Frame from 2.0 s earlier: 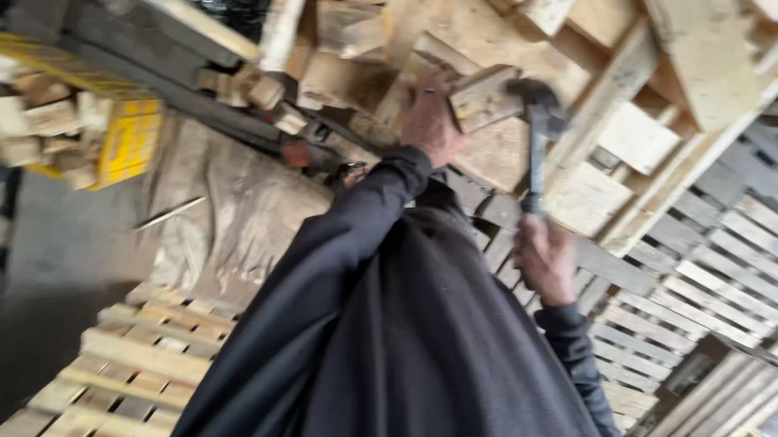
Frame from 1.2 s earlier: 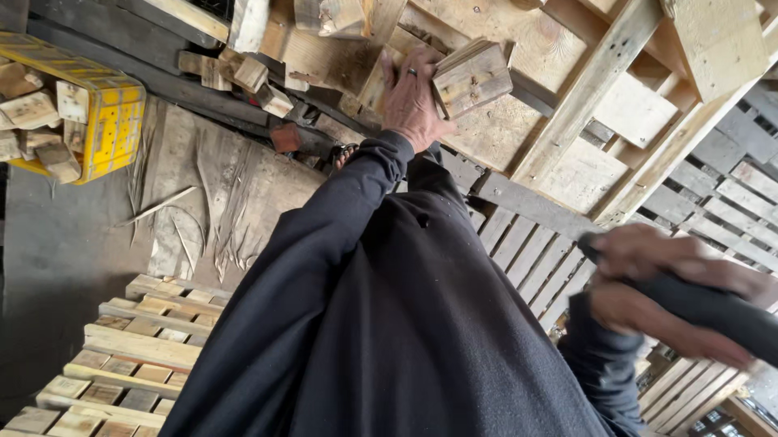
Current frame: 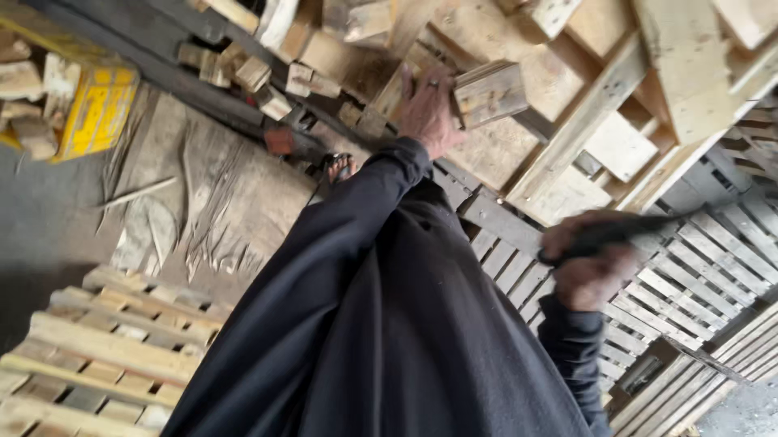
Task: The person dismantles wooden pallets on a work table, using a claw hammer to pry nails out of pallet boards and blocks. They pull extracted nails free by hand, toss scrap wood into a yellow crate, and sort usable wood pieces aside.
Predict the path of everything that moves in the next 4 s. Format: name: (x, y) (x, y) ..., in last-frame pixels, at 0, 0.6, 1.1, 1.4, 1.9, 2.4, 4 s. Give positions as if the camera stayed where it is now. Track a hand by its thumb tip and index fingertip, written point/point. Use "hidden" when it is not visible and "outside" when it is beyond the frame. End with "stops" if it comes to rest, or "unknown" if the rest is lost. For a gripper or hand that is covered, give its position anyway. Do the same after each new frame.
claw hammer: (656, 225) (664, 221) (593, 154) (506, 159) (495, 191) (632, 292) (514, 174)
pale wooden block with nails: (490, 93) (490, 93) (492, 95) (475, 103) (476, 104) (474, 88) outside
left hand: (473, 139)/(459, 79) (477, 136)/(457, 76) (477, 143)/(447, 78) (463, 157)/(436, 103) (467, 140)/(471, 59) (474, 125)/(443, 58) outside
right hand: (611, 244)/(580, 226) (565, 251)/(549, 233) (551, 222)/(538, 222) (495, 200)/(485, 213) (474, 228)/(465, 232) (562, 279)/(550, 242) (498, 206)/(490, 218)

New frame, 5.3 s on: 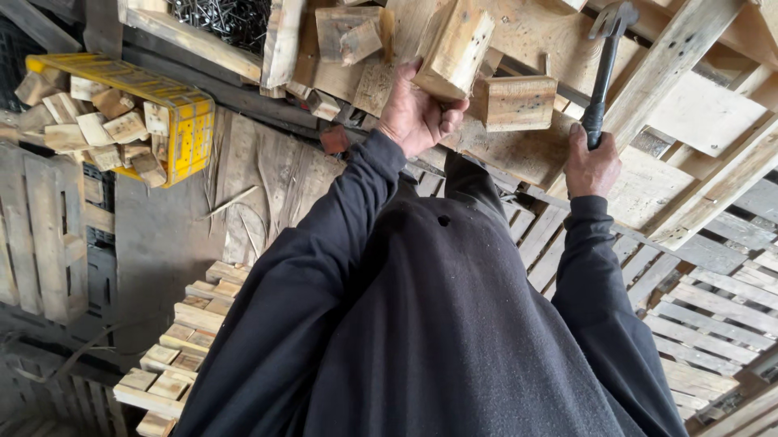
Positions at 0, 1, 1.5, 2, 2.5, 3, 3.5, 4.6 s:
claw hammer: (604, 73) (605, 67) (601, 68) (634, 135) (526, 172) (523, 167) (681, 242) (717, 236)
yellowish wooden block: (455, 49) (423, 99) stops
orange-stained wooden block: hidden hidden outside (431, 95) (475, 81) (477, 95) (502, 97) (509, 103)
right hand: (577, 119)/(585, 140) (580, 118)/(581, 137) (577, 120)/(578, 139) (576, 184)/(573, 190) (500, 214)/(501, 216) (496, 212)/(498, 211) (589, 288)/(572, 263) (617, 269)/(601, 264)

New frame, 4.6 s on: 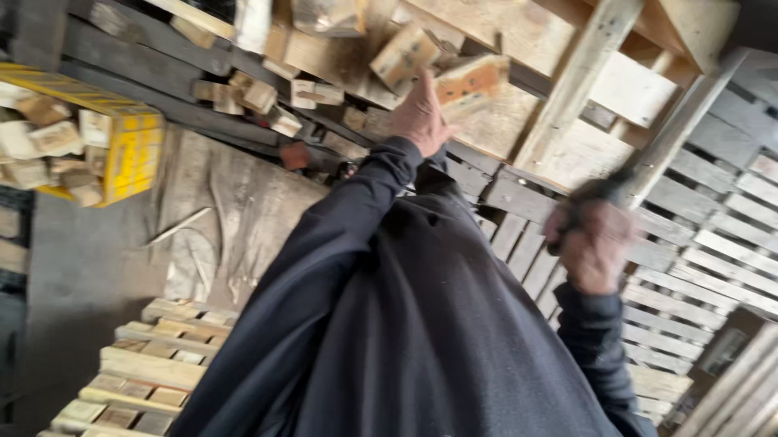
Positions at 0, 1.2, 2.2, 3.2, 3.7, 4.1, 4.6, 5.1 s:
claw hammer: (669, 140) (509, 149) (618, 125) (516, 161) (538, 147) (540, 139) (503, 145) (501, 139)
orange-stained wooden block: (469, 86) (482, 85) (483, 80) (498, 88) outside hidden hidden hidden
left hand: (463, 124)/(429, 64) (426, 78)/(452, 117) (468, 123)/(447, 57) (481, 126)/(464, 66) (451, 27)/outside unknown
right hand: (591, 186)/(573, 195) (502, 200)/(496, 211) (571, 196)/(560, 214) (508, 209)/(503, 223) (523, 193)/(508, 207) (529, 187)/(514, 205) (495, 187)/(480, 206) (487, 181)/(478, 200)

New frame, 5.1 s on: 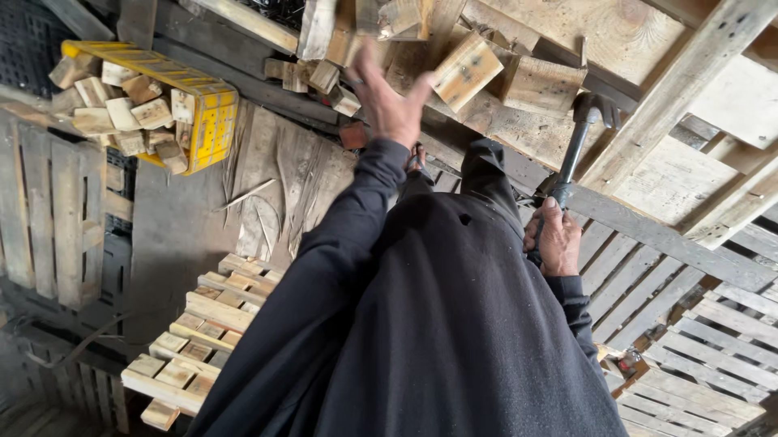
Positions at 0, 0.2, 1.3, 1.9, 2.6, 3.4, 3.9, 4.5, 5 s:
claw hammer: (575, 152) (576, 155) (583, 172) (602, 185) (714, 190) (759, 269) (667, 216) (698, 129) (696, 104)
weathered grey wooden block: (395, 17) (395, 17) (557, 70) (561, 77) (552, 87) (553, 89) (549, 88) (529, 71) (511, 97)
small broken wood scrap: hidden hidden (605, 76) (594, 92) (597, 103) (601, 117) (604, 127) (604, 127) (617, 119)
left hand: (431, 74)/(364, 29) (376, 43)/outside (534, 122)/(558, 64) (591, 38)/(580, 15) (569, 69)/(566, 26) (560, 65)/(562, 27) (561, 60)/(578, 30) (539, 60)/(517, 28) (498, 119)/(474, 50)
right hand: (553, 197)/(539, 214) (556, 200)/(543, 218) (537, 210)/(521, 224) (540, 218)/(530, 227) (615, 226)/(601, 226) (585, 250)/(572, 237) (560, 240)/(548, 243) (628, 174)/(634, 180) (580, 155)/(605, 125)

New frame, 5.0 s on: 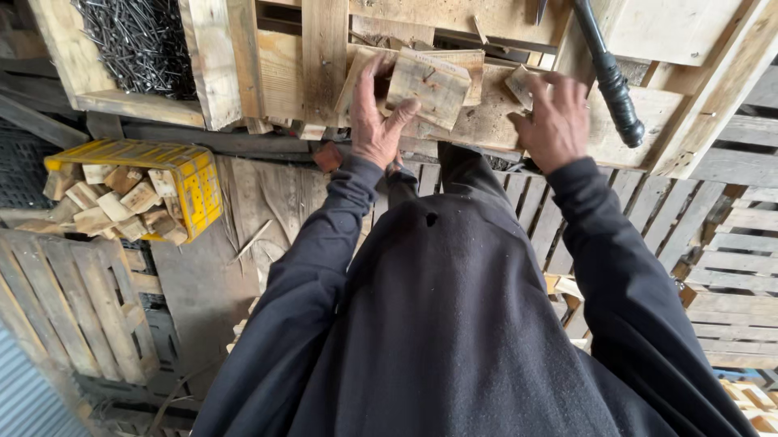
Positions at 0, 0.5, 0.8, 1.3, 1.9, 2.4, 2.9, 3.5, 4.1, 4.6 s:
claw hammer: (598, 55) (598, 55) (594, 30) (594, 33) (529, 141) (663, 157) (513, 130) (554, 105) (533, 107) (518, 133)
weathered grey wooden block: (427, 89) (440, 83) (444, 72) (456, 68) (460, 87) (455, 79) (482, 43) (491, 45) (492, 34) (474, 59)
left hand: (419, 115)/(377, 54) (432, 119)/(412, 32) (458, 113)/(405, 40) (452, 99)/(425, 53) (430, 83)/(457, 56) (448, 110)/(435, 39) (459, 97)/(443, 22) (473, 89)/(456, 6) (476, 93)/(453, 27) (460, 99)/(441, 31)
right hand: (525, 116)/(537, 81) (659, 67)/(638, 69) (589, 88)/(630, 48) (597, 107)/(605, 101) (519, 195)/(512, 202) (591, 225)/(571, 212) (574, 169)/(580, 172) (589, 164)/(574, 183) (561, 164)/(546, 183) (529, 165)/(520, 187)

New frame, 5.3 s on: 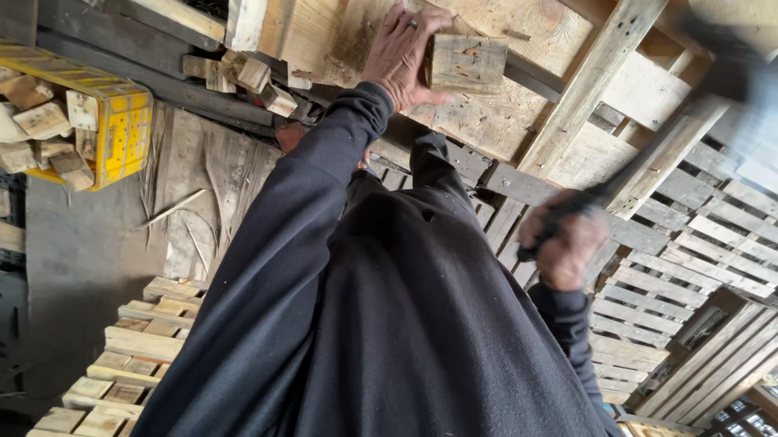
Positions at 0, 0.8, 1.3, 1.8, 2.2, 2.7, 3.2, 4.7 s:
claw hammer: (650, 152) (727, 294) (724, 304) (716, 254) (631, 122) (567, 123) (519, 107) (517, 134)
weathered grey wooden block: (467, 63) (481, 52) (486, 53) (484, 56) (487, 55) (487, 59) (477, 52) hidden
left hand: (453, 107)/(448, 26) (466, 101)/(449, 18) (473, 100)/(452, 13) (470, 102)/(451, 19) (471, 103)/(453, 28) (468, 102)/(458, 28) (465, 105)/(448, 45) unknown
right hand: (562, 238)/(549, 207) (686, 305)/(637, 234) (688, 321)/(630, 256) (623, 280)/(599, 240) (587, 196)/(561, 209) (546, 176)/(528, 189) (519, 160)/(506, 177) (509, 169)/(505, 182)

